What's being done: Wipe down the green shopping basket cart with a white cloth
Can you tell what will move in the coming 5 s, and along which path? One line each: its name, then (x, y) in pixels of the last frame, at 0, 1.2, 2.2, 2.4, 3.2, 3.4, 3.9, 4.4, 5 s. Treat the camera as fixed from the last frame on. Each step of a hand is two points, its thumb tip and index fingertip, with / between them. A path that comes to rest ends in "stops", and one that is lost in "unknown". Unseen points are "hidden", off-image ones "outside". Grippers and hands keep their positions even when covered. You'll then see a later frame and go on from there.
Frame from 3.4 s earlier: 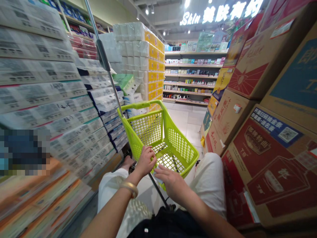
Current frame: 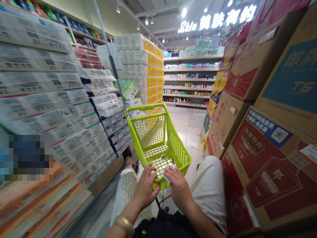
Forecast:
white cloth: (168, 175) (176, 170) (183, 165) (169, 174) (181, 168) (163, 179) (168, 175) (178, 170) (176, 172)
right hand: (173, 180)/(163, 172) (180, 177)/(170, 169) (187, 173)/(178, 164) (174, 181)/(164, 172) (183, 176)/(174, 167) (171, 185)/(160, 178) (172, 183)/(162, 176) (179, 179)/(170, 170) (180, 180)/(170, 170)

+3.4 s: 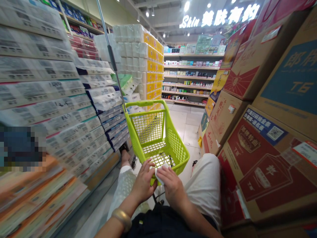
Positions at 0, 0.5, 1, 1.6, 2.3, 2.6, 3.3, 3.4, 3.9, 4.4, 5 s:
white cloth: (160, 173) (166, 170) (175, 165) (173, 167) (183, 160) (175, 164) (180, 160) (172, 164) (170, 167) (169, 167) (181, 160)
right hand: (168, 179)/(157, 172) (169, 177)/(159, 170) (176, 174)/(167, 165) (177, 175)/(167, 166) (186, 167)/(178, 158) (177, 172)/(169, 163) (183, 167)/(175, 158) (176, 171)/(167, 163) (175, 173)/(166, 165) (174, 174)/(165, 166) (184, 167)/(177, 159)

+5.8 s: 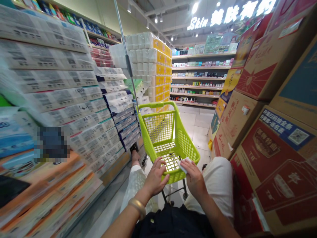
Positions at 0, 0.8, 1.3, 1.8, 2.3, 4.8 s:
white cloth: (183, 165) (189, 164) (188, 169) (173, 173) (181, 163) (175, 167)
left hand: (167, 174)/(166, 175) (166, 174)/(166, 176) (164, 172)/(164, 176) (155, 169)/(159, 165) (166, 183)/(169, 177) unknown
right hand: (188, 172)/(178, 164) (192, 169)/(183, 164) (192, 173)/(183, 167) (180, 179)/(168, 172) (186, 170)/(176, 164) (181, 168)/(171, 167)

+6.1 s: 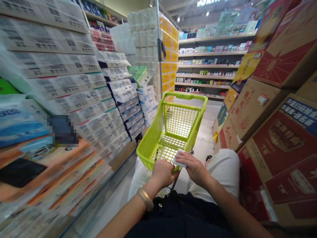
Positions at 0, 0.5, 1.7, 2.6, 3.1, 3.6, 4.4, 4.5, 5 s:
white cloth: (178, 159) (181, 153) (176, 158) (176, 158) (177, 158) (176, 159) (181, 147) (179, 152) (180, 150)
right hand: (186, 162)/(175, 159) (187, 157)/(176, 154) (182, 159)/(172, 160) (183, 159)/(173, 160) (183, 162)/(172, 160) (184, 163)/(173, 161) (186, 153)/(176, 151) (184, 157)/(174, 155) (185, 155)/(175, 153)

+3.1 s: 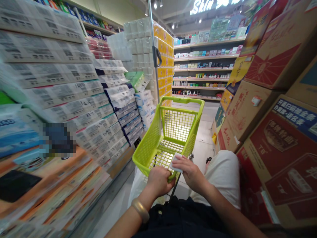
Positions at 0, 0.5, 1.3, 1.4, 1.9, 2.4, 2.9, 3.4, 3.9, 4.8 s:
green shopping basket cart: (168, 139) (168, 139) (168, 139) (168, 139) (169, 139) (174, 139) (175, 140) (171, 140) stops
white cloth: (176, 163) (175, 163) (180, 151) (178, 156) (179, 154) (179, 153) (179, 154) (181, 147) (175, 151) (169, 152)
left hand: (174, 179)/(169, 181) (173, 179)/(168, 181) (173, 179)/(168, 182) (173, 179)/(168, 182) (173, 180)/(168, 182) (171, 178)/(165, 181) (167, 178)/(160, 180) (172, 168)/(167, 167) (170, 163)/(169, 166) (162, 164)/(162, 167)
right hand: (183, 166)/(172, 165) (183, 167)/(172, 165) (185, 157)/(175, 155) (183, 161)/(173, 159) (184, 158)/(174, 157) (187, 156)/(176, 154) (185, 157)/(175, 155) (182, 153)/(172, 150) (180, 155)/(171, 151) (175, 154)/(165, 151)

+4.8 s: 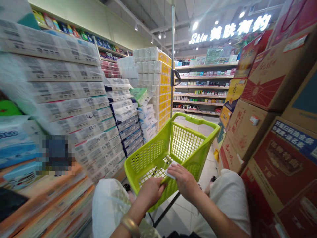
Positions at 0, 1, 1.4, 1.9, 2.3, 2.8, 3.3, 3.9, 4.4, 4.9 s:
white cloth: (171, 171) (184, 162) (182, 162) (186, 159) (185, 160) (185, 159) (179, 163) (172, 168) (176, 165) (182, 162)
left hand: (164, 185)/(163, 188) (162, 185)/(160, 190) (161, 185)/(158, 190) (159, 186)/(156, 191) (159, 187)/(157, 189) (168, 178)/(167, 180) (162, 179)/(162, 180) stops
right hand: (177, 174)/(167, 170) (185, 169)/(174, 164) (185, 169)/(175, 164) (188, 167)/(178, 161) (188, 167)/(177, 162) (188, 166)/(178, 161) (183, 168)/(172, 163) (179, 172)/(168, 167) (182, 171)/(170, 165) (186, 168)/(175, 162)

